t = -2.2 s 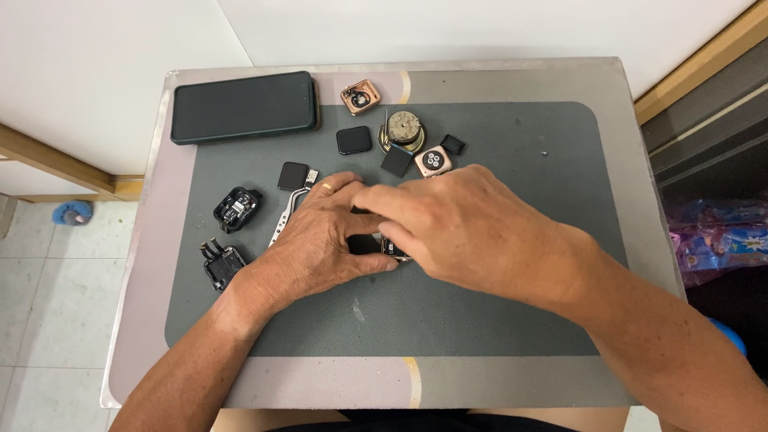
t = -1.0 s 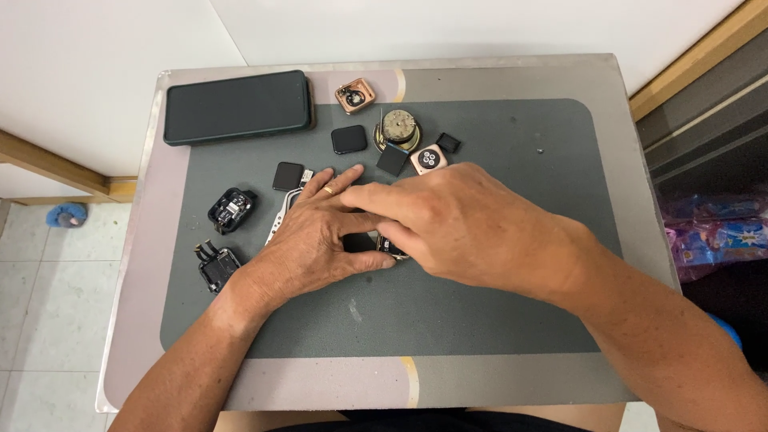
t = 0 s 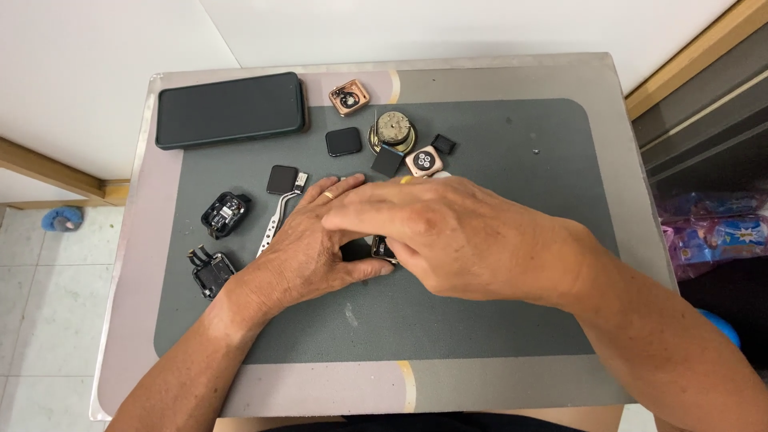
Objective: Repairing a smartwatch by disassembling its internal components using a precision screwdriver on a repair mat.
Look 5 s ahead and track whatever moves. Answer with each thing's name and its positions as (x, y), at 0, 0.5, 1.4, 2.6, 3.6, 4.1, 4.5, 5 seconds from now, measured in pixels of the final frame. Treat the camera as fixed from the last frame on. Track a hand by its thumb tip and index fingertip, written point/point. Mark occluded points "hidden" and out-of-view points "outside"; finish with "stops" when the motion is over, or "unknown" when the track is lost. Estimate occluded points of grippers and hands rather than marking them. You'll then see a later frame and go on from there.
left hand: (388, 271)/(393, 219) (388, 268)/(390, 213) (385, 266)/(388, 226) (385, 267)/(390, 223) (382, 267)/(392, 223) (382, 268)/(392, 229) (382, 268)/(390, 229) (385, 264)/(389, 199)
right hand: (394, 229)/(328, 219) (387, 222)/(361, 206) (379, 224)/(336, 211) (383, 226)/(339, 216) (373, 227)/(361, 228) (379, 217)/(351, 204) (381, 218)/(350, 209) (397, 227)/(348, 224)

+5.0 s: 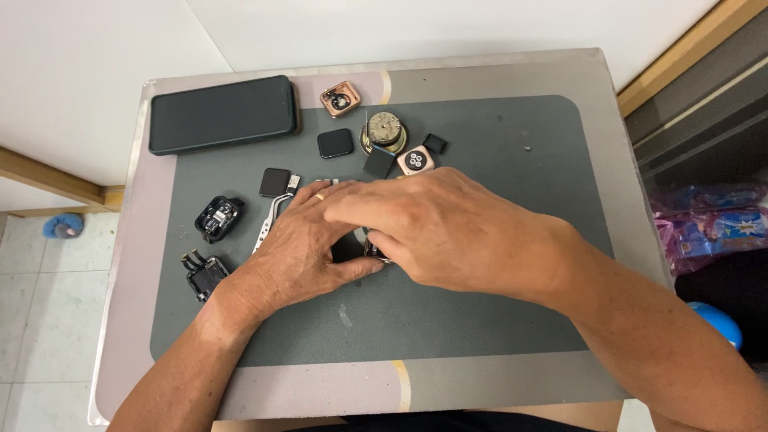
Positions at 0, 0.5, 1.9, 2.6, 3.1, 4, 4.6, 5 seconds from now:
left hand: (379, 263)/(380, 199) (379, 265)/(378, 212) (377, 266)/(378, 234) (375, 266)/(382, 227) (376, 268)/(382, 230) (377, 266)/(382, 215) (379, 264)/(376, 230) (379, 266)/(379, 232)
right hand: (386, 227)/(337, 225) (379, 222)/(377, 228) (358, 225)/(327, 207) (374, 226)/(331, 219) (365, 225)/(341, 207) (375, 222)/(326, 212) (370, 219)/(353, 211) (361, 225)/(336, 208)

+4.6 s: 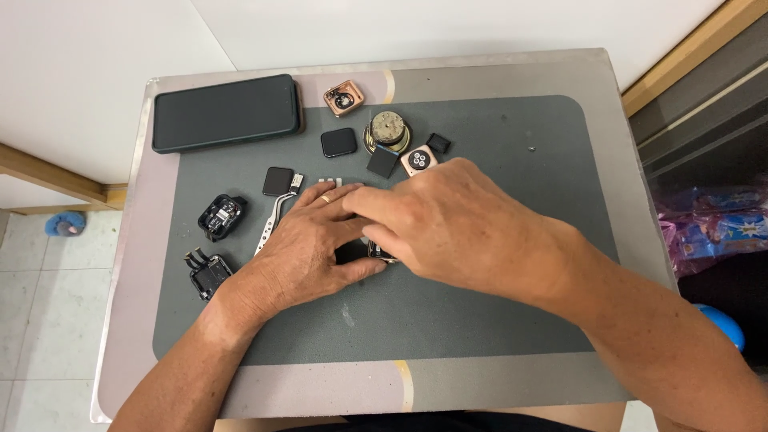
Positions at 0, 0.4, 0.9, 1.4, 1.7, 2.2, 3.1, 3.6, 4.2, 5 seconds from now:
right hand: (375, 219)/(357, 211) (366, 225)/(341, 208) (378, 225)/(330, 212) (375, 221)/(331, 203) (376, 223)/(333, 211) (371, 226)/(336, 215) (385, 230)/(335, 227) (374, 231)/(330, 205) (371, 218)/(360, 225) (385, 225)/(326, 207)

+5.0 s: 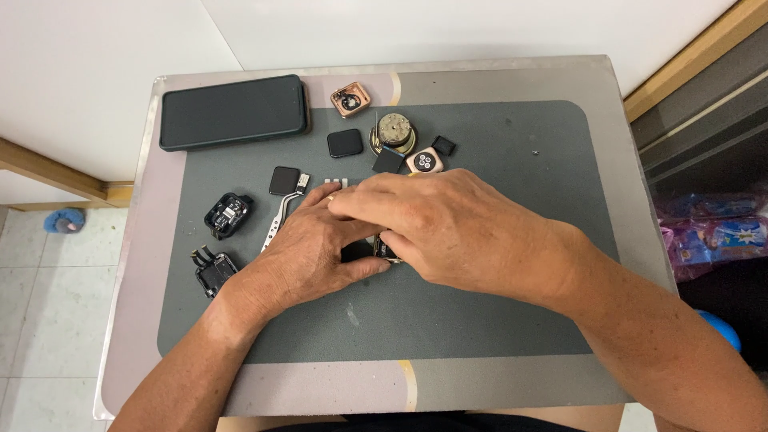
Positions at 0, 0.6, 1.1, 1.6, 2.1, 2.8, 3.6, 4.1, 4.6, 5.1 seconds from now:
left hand: (383, 265)/(392, 230) (384, 266)/(387, 231) (383, 265)/(388, 231) (385, 266)/(388, 229) (385, 261)/(387, 213) (384, 262)/(383, 216) (384, 263)/(385, 223) (385, 267)/(388, 235) stops
right hand: (392, 225)/(335, 206) (380, 232)/(361, 227) (376, 232)/(357, 219) (389, 233)/(347, 231) (401, 221)/(346, 215) (387, 218)/(365, 210) (381, 225)/(329, 213) (377, 220)/(337, 205) (392, 218)/(336, 201) (388, 208)/(373, 219)

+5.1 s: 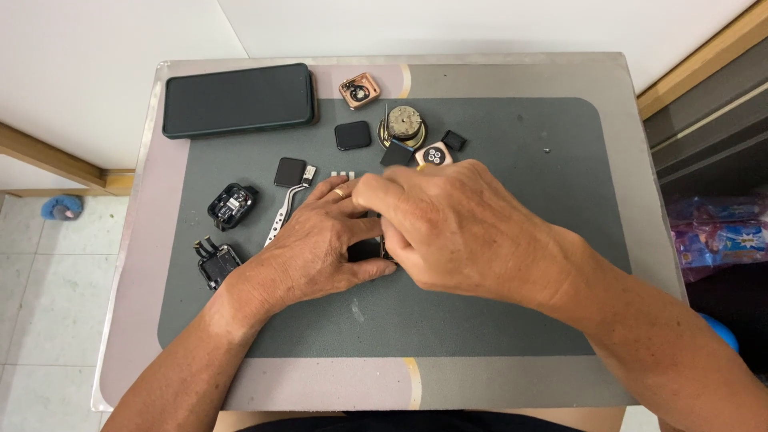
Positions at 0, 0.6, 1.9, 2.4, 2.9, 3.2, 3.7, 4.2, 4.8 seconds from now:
left hand: (394, 265)/(395, 234) (392, 267)/(392, 236) (392, 268)/(400, 232) (391, 269)/(396, 237) (391, 269)/(400, 230) (390, 269)/(399, 235) (391, 268)/(401, 231) (392, 269)/(401, 233) (400, 266)/(409, 211)
right hand: (403, 202)/(387, 213) (396, 205)/(358, 201) (389, 225)/(339, 217) (381, 217)/(346, 202) (392, 218)/(343, 219) (394, 219)/(334, 209) (403, 224)/(339, 219) (391, 224)/(353, 220) (404, 216)/(358, 200)

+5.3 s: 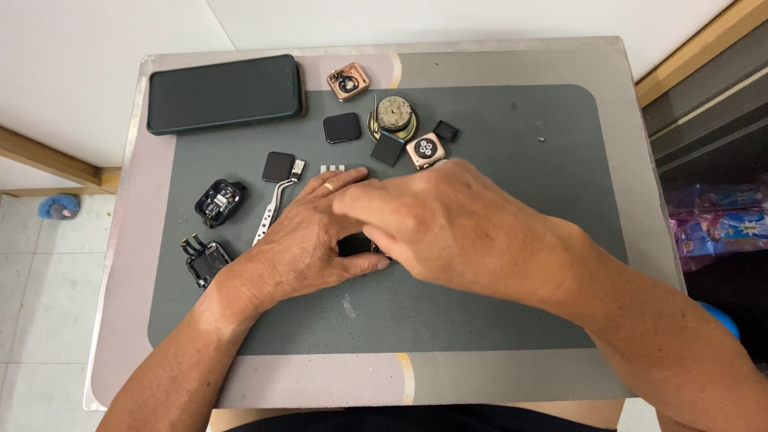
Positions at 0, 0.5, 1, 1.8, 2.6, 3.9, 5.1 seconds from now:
left hand: (383, 265)/(388, 226) (386, 265)/(384, 238) (381, 266)/(389, 230) (382, 266)/(389, 231) (385, 264)/(384, 235) (389, 267)/(393, 205) (383, 263)/(390, 223)
right hand: (375, 220)/(348, 215) (360, 217)/(333, 194) (376, 220)/(330, 202) (360, 215)/(335, 201) (371, 198)/(343, 193) (390, 211)/(334, 191) (384, 222)/(330, 211)

